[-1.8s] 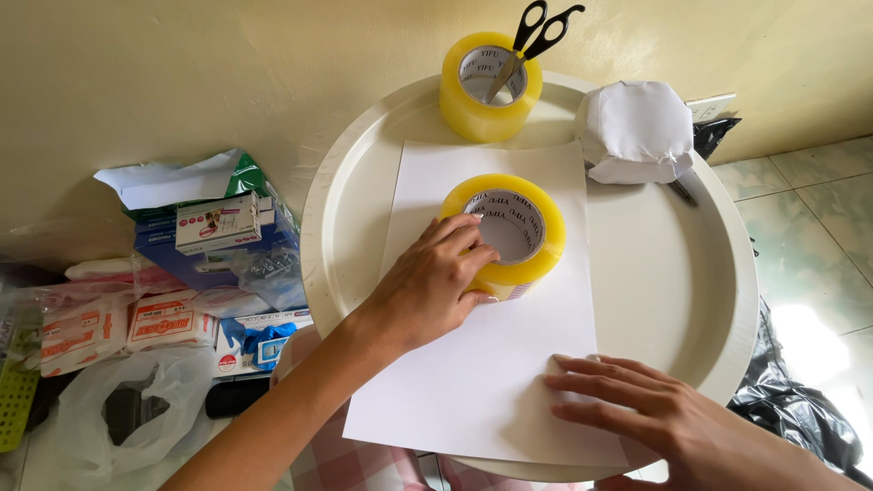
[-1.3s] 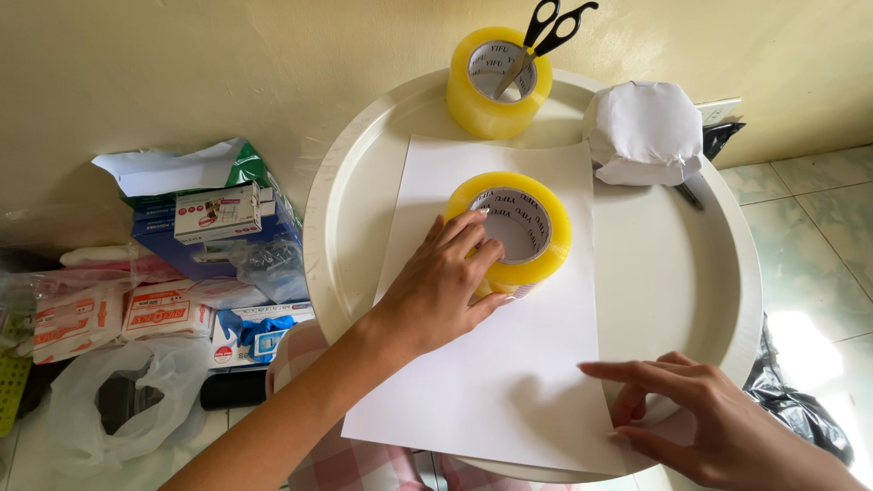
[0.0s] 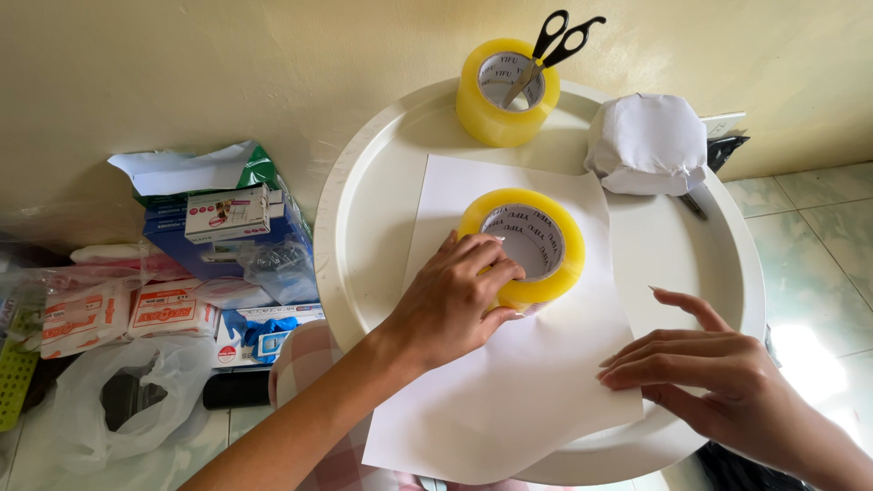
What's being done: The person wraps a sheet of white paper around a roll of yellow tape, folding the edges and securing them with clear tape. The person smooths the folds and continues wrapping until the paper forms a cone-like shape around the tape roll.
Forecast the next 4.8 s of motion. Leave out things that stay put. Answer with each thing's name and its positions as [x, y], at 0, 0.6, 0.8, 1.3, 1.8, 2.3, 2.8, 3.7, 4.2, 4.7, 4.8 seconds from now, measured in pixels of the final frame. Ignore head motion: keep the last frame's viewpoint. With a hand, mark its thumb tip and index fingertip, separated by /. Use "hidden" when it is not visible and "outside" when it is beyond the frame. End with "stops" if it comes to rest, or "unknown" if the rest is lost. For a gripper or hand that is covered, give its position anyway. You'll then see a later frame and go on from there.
white paper sheet: [507, 325] [513, 343] [513, 335] [510, 337] [523, 333] [507, 313] [509, 321] [522, 318] [522, 307] [516, 291] [515, 291]
yellow tape roll: [521, 250] [527, 264] [528, 270] [525, 279] stops
left hand: [512, 314]/[517, 279] [521, 337]/[527, 294] [524, 344]/[526, 301] [519, 350]/[523, 312] [516, 353]/[520, 316] [516, 343]/[531, 311] outside/[552, 373] [530, 404]/[514, 413] [491, 396]/[504, 393] [474, 361]/[505, 348] [503, 360]/[499, 361]
right hand: [636, 385]/[610, 384] [615, 340]/[595, 348] [624, 391]/[600, 391] [633, 426]/[599, 425] [650, 418]/[626, 417] [574, 283]/[569, 276] [655, 381]/[629, 382] [634, 374]/[590, 371] [634, 342]/[585, 356] [607, 331]/[588, 335] [599, 330]/[581, 319]

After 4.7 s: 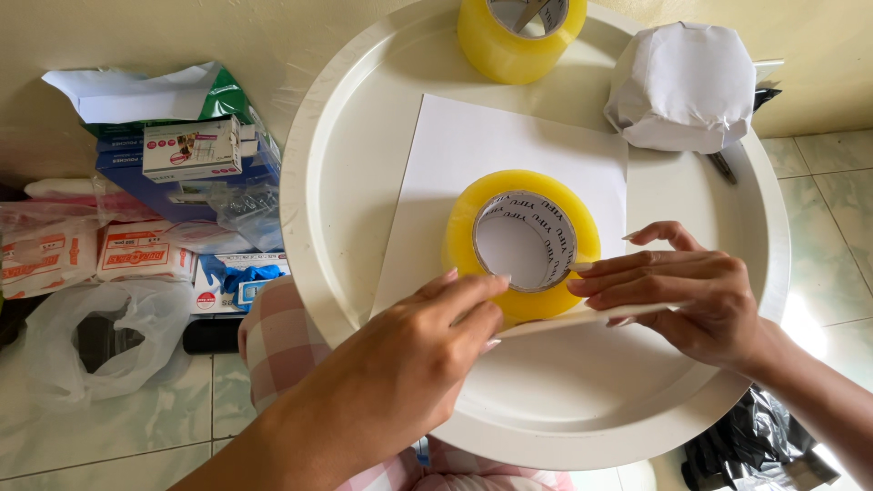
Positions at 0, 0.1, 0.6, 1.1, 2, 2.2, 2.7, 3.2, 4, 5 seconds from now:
white paper sheet: [513, 259] [512, 260] [507, 271] [509, 268] [494, 258] [492, 254] [494, 250] [497, 239] [491, 244] [462, 281]
left hand: [458, 339]/[495, 326] [492, 341]/[488, 342] [472, 384]/[475, 384] [456, 350]/[439, 350] [577, 411]/[550, 278] [575, 401]/[543, 273] [598, 402]/[562, 267] [614, 394]/[559, 270] [586, 400]/[545, 280] [553, 449]/[531, 320]
right hand: [617, 312]/[593, 313] [606, 309]/[587, 294] [628, 282]/[603, 302] [612, 276]/[609, 277] [574, 256]/[577, 253] [567, 245]/[580, 243] [557, 231]/[573, 203] [468, 94]/[459, 67] [452, 126]/[435, 84] [501, 187]/[474, 167]

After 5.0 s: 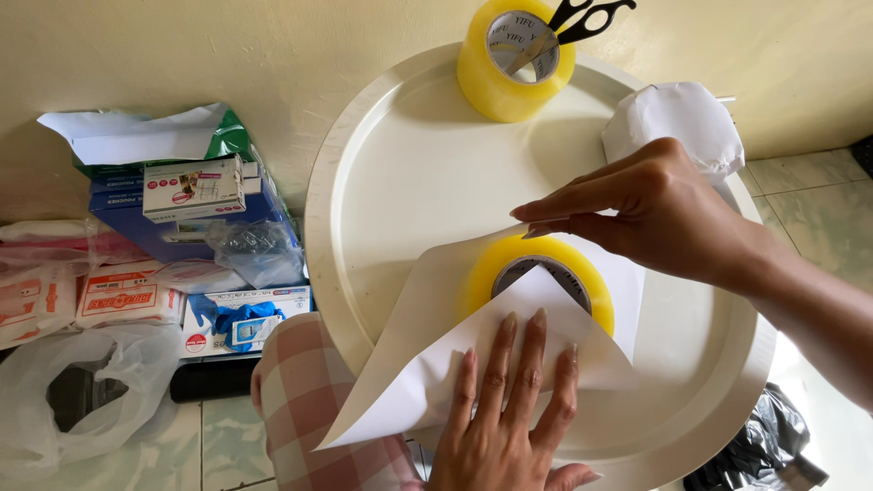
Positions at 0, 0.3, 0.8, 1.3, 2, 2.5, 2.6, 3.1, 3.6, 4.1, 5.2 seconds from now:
white paper sheet: [505, 314] [504, 319] [541, 318] [546, 314] [554, 296] [563, 304] [564, 302] [557, 306] [568, 301] [576, 309] [580, 317]
yellow tape roll: [537, 292] [537, 292] [537, 292] [537, 292] [537, 292] [537, 292] [537, 292] [602, 290] [602, 290] [597, 301] [575, 304]
left hand: [593, 475]/[574, 349] [592, 482]/[586, 357] [600, 481]/[608, 350] [585, 485]/[612, 354] [658, 428]/[599, 308] [643, 423]/[596, 319] [645, 425]/[596, 319] [609, 449]/[601, 325] [650, 436]/[593, 316] [615, 354]/[559, 279] [547, 276]/[535, 272]
right hand: [546, 226]/[521, 208] [585, 257]/[564, 232] [607, 321]/[577, 293] [612, 327]/[583, 299] [640, 347]/[677, 271] [644, 318]/[640, 277] [656, 303]/[646, 237] [675, 327]/[641, 263] [647, 297]/[614, 282] [638, 291]/[618, 287] [629, 282]/[605, 289]

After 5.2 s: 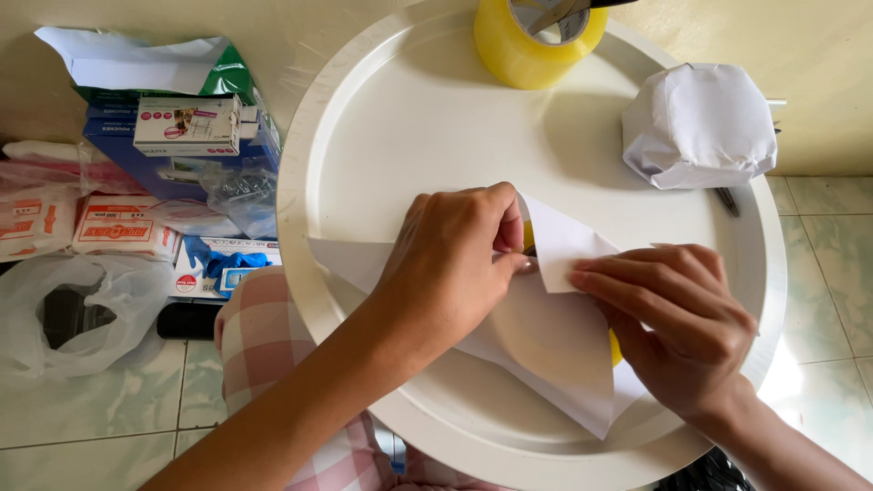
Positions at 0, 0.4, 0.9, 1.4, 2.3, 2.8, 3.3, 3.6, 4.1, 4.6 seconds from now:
white paper sheet: [546, 307] [534, 309] [522, 298] [517, 294] [526, 291] [537, 292] [543, 298] [534, 296] stops
left hand: [521, 258]/[506, 251] [509, 260]/[504, 261] [606, 402]/[541, 273] [607, 415]/[533, 281] [596, 394]/[536, 279] [596, 401]/[562, 281] [598, 395]/[533, 272] [635, 447]/[559, 270] [628, 443]/[550, 277] [625, 439]/[536, 269]
right hand: [605, 275]/[577, 279] [588, 289]/[557, 284] [588, 294]/[552, 291] [591, 305]/[545, 293] [636, 282]/[622, 275] [623, 280]/[609, 277] [621, 287]/[582, 280] [610, 301]/[574, 287] [595, 300]/[580, 277] [610, 335]/[565, 305]

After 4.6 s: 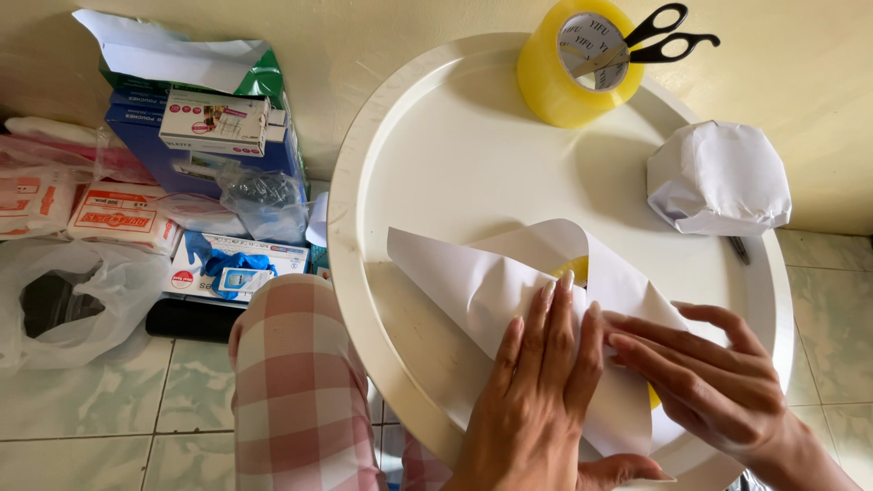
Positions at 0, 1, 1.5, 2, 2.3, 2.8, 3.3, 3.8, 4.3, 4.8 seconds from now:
white paper sheet: [578, 330] [584, 334] [588, 348] [583, 348] [581, 349] [569, 344] [587, 348] stops
left hand: [670, 477]/[594, 305] [672, 474]/[601, 303] [558, 306]/[604, 254] [570, 316]/[626, 268] [575, 322]/[609, 273] [565, 317]/[597, 270] [568, 317]/[689, 238] [571, 321]/[660, 225] [572, 323]/[646, 275] [575, 326]/[664, 278]
right hand: [663, 374]/[618, 342] [635, 357]/[620, 250] [636, 371]/[623, 251] [627, 371]/[622, 254] [629, 368]/[623, 253] [631, 380]/[613, 266] [637, 400]/[632, 290] [684, 335]/[669, 239] [654, 375]/[641, 291] [652, 376]/[642, 298]

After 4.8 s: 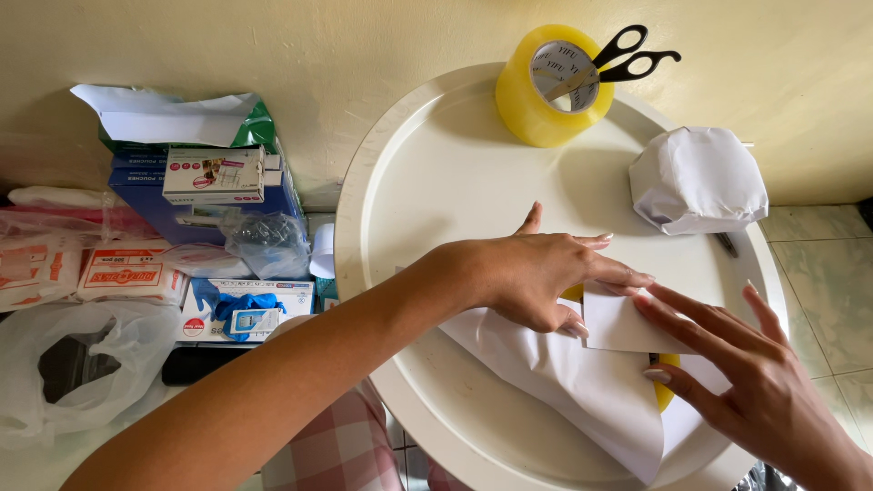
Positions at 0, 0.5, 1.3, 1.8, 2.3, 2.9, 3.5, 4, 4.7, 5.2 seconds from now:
white paper sheet: [592, 355] [590, 357] [587, 348] [592, 354] [601, 347] [599, 350] [603, 346] [608, 343] stops
piece of clear tape: hidden hidden [402, 104] [418, 98] [704, 195] [621, 331] [610, 344] stops
left hand: [580, 335]/[655, 281] [575, 337]/[634, 292] [566, 321]/[626, 288] [573, 328]/[634, 292] [583, 328]/[638, 284] [584, 326]/[633, 277] [588, 321]/[645, 277] [591, 322]/[646, 277] [596, 319]/[629, 310] [602, 314]/[588, 317]
right hand: [657, 374]/[638, 302] [573, 186]/[551, 153] [383, 77]/[389, 75] [412, 80]/[420, 82] [749, 170]/[743, 172] [639, 314]/[635, 315] [626, 326]/[617, 330] [630, 321]/[622, 328] [627, 323]/[620, 332] [631, 321]/[625, 328]

